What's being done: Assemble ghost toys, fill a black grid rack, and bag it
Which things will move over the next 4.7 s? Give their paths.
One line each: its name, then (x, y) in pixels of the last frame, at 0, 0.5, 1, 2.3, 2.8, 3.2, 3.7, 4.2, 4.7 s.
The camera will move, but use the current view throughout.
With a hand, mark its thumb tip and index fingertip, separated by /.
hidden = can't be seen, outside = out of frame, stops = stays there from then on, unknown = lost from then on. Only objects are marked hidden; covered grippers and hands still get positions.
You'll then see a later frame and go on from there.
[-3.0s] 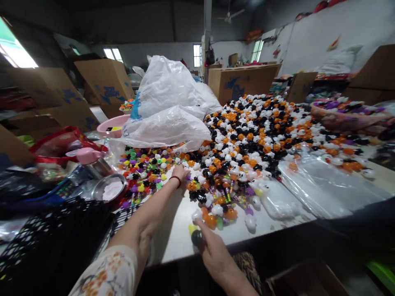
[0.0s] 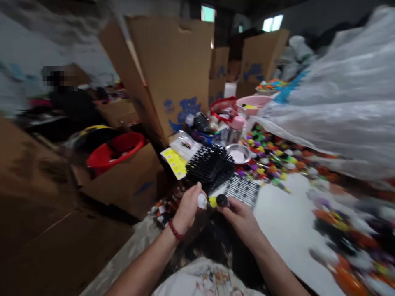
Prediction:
black-headed candy toy: (222, 201) (255, 228) (271, 239) (267, 235) (259, 237) (260, 236) (260, 236) (367, 221) (301, 231)
yellow-collared candy stick: (212, 201) (244, 227) (258, 246) (256, 242) (254, 246) (255, 247) (255, 244) hidden hidden
white ghost head: (202, 201) (237, 221) (245, 236) hidden (246, 238) (245, 239) (249, 240) hidden hidden
left hand: (201, 183)/(206, 197) (241, 203)/(238, 216) (258, 216)/(250, 233) unknown
right hand: (219, 207)/(218, 210) (252, 232)/(251, 235) (263, 249)/(264, 254) (261, 244)/(260, 246) (258, 246)/(261, 251) (258, 247)/(262, 252) (261, 241)/(262, 246) (353, 226)/(342, 225) (313, 227)/(305, 207)

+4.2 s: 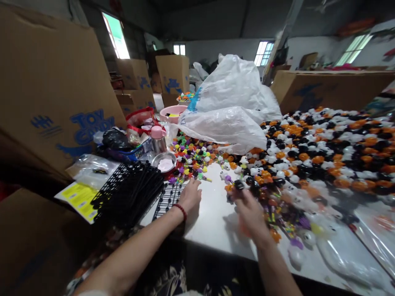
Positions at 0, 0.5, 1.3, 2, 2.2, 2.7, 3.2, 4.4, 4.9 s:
black-headed candy toy: (239, 186) (217, 213) (205, 220) (207, 217) (207, 217) (209, 214) (212, 213) (245, 232) (243, 231)
green-collared candy stick: hidden hidden (201, 202) (203, 203) (203, 203) (207, 201) (208, 200) (226, 222) (226, 223)
orange pumpkin head: hidden hidden hidden hidden hidden (228, 160) (204, 184) (216, 221) (218, 220)
orange pumpkin head: hidden hidden hidden hidden hidden hidden (195, 194) (202, 217) hidden
left hand: (200, 189)/(202, 187) (210, 188)/(211, 190) (219, 162)/(224, 156) (215, 170)/(216, 170) (231, 160)/(229, 158) (230, 164)/(226, 162) (206, 185)/(203, 181) (216, 220)/(218, 217) (222, 219)/(221, 219)
right hand: (234, 194)/(232, 195) (223, 205)/(216, 192) (207, 217)/(203, 202) (214, 221)/(209, 213) (213, 221)/(208, 213) (213, 218)/(207, 201) (210, 212)/(210, 197) (228, 224)/(225, 221) (228, 223)/(225, 223)

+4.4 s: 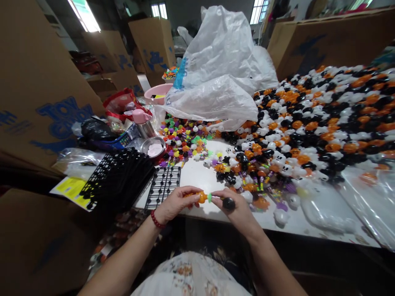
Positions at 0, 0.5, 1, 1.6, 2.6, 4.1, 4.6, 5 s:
black-headed candy toy: (228, 204) (227, 203) (219, 190) hidden hidden hidden hidden hidden
green-collared candy stick: (210, 197) (210, 196) (210, 181) (202, 181) stops
orange pumpkin head: (202, 197) (203, 194) (202, 180) (192, 179) stops
orange pumpkin head: (188, 196) hidden hidden (195, 190) (198, 188) hidden hidden hidden
black-collared candy stick: hidden hidden hidden (210, 185) (209, 194) hidden hidden hidden
left hand: (201, 197)/(204, 194) (206, 195)/(207, 195) (200, 180)/(199, 183) (196, 183)/(198, 187) (203, 187)/(203, 186) (215, 158)/(216, 155) (214, 165)/(213, 160) (197, 155)/(196, 152)
right hand: (213, 198)/(211, 197) (213, 198)/(211, 198) (216, 188)/(211, 183) (212, 190)/(209, 184) (212, 198)/(208, 196) (242, 169)/(243, 162) (218, 180)/(215, 172) (209, 178)/(207, 174)

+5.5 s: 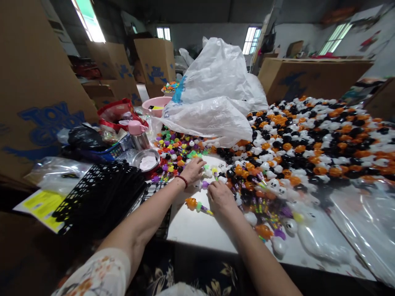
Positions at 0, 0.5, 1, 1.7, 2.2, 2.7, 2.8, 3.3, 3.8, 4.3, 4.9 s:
white ghost head: hidden (202, 164) (165, 199) (175, 205) (184, 213) (184, 197) (190, 200) (199, 203) stops
white-collared candy stick: hidden hidden (189, 179) (188, 205) (189, 215) (191, 193) (196, 197) (203, 197) (203, 197) (203, 197) hidden
black toy head: hidden hidden hidden hidden hidden hidden hidden (218, 151) (196, 158) (178, 190) (185, 196)
green-collared candy stick: hidden hidden hidden hidden hidden hidden hidden hidden hidden (195, 161) (193, 189)
left hand: (202, 171)/(207, 166) (204, 164)/(202, 162) (166, 189)/(165, 194) (172, 192)/(176, 198) (183, 200)/(185, 207) (183, 194)/(183, 194) (188, 198)/(189, 196) (197, 196)/(195, 189) unknown
right hand: (209, 190)/(209, 192) (208, 185)/(208, 186) (196, 180)/(194, 180) (191, 211)/(188, 211) (189, 215)/(189, 222) (212, 165)/(214, 163) (218, 158)/(221, 154) (219, 157)/(221, 156) (197, 163)/(197, 163) (201, 170)/(197, 170) (197, 189)/(200, 187)

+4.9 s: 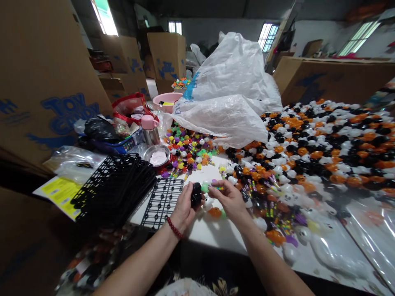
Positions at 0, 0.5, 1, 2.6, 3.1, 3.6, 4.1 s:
black toy head: (196, 194) (201, 199) (203, 200) (185, 192) (195, 198) (198, 202) hidden
green-collared candy stick: (206, 187) (209, 192) (212, 195) hidden hidden hidden hidden
orange-collared candy stick: hidden hidden hidden (200, 180) (208, 194) (206, 201) (203, 205)
left hand: (193, 182)/(197, 186) (198, 185)/(202, 191) (201, 187)/(204, 195) (179, 179)/(187, 188) (194, 186)/(196, 198) (196, 188)/(197, 202) (201, 192)/(203, 208)
right hand: (211, 188)/(212, 186) (214, 193)/(215, 190) (216, 197)/(215, 193) (206, 179)/(202, 177) (215, 195)/(209, 191) (211, 200)/(208, 200) (202, 206)/(200, 208)

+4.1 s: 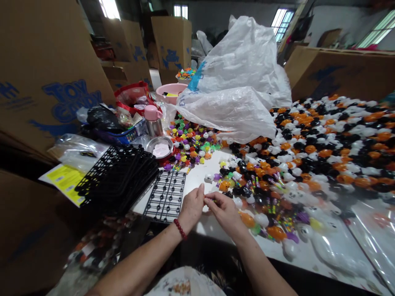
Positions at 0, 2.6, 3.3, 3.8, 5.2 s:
white ghost head: hidden (222, 177) (213, 209) (212, 217) hidden
black-collared candy stick: hidden (225, 209) (226, 223) (221, 227) hidden
left hand: (204, 185)/(205, 200) (221, 175)/(225, 173) (221, 207)/(219, 208) (215, 211)/(211, 212) (239, 186)/(235, 183)
right hand: (204, 198)/(202, 201) (222, 218)/(221, 202) (233, 231)/(225, 222) (227, 231)/(221, 226) (235, 193)/(243, 175)

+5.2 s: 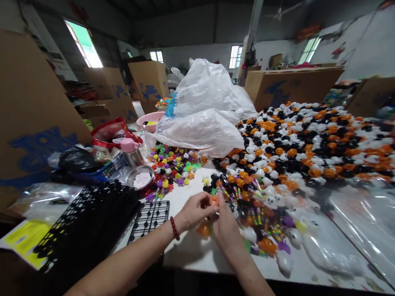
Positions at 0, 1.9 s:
orange pumpkin candy toy: (214, 201) (203, 231)
left hand: (216, 205)/(213, 202) (213, 156)/(211, 158)
right hand: (216, 213)/(220, 192) (210, 243)/(209, 222)

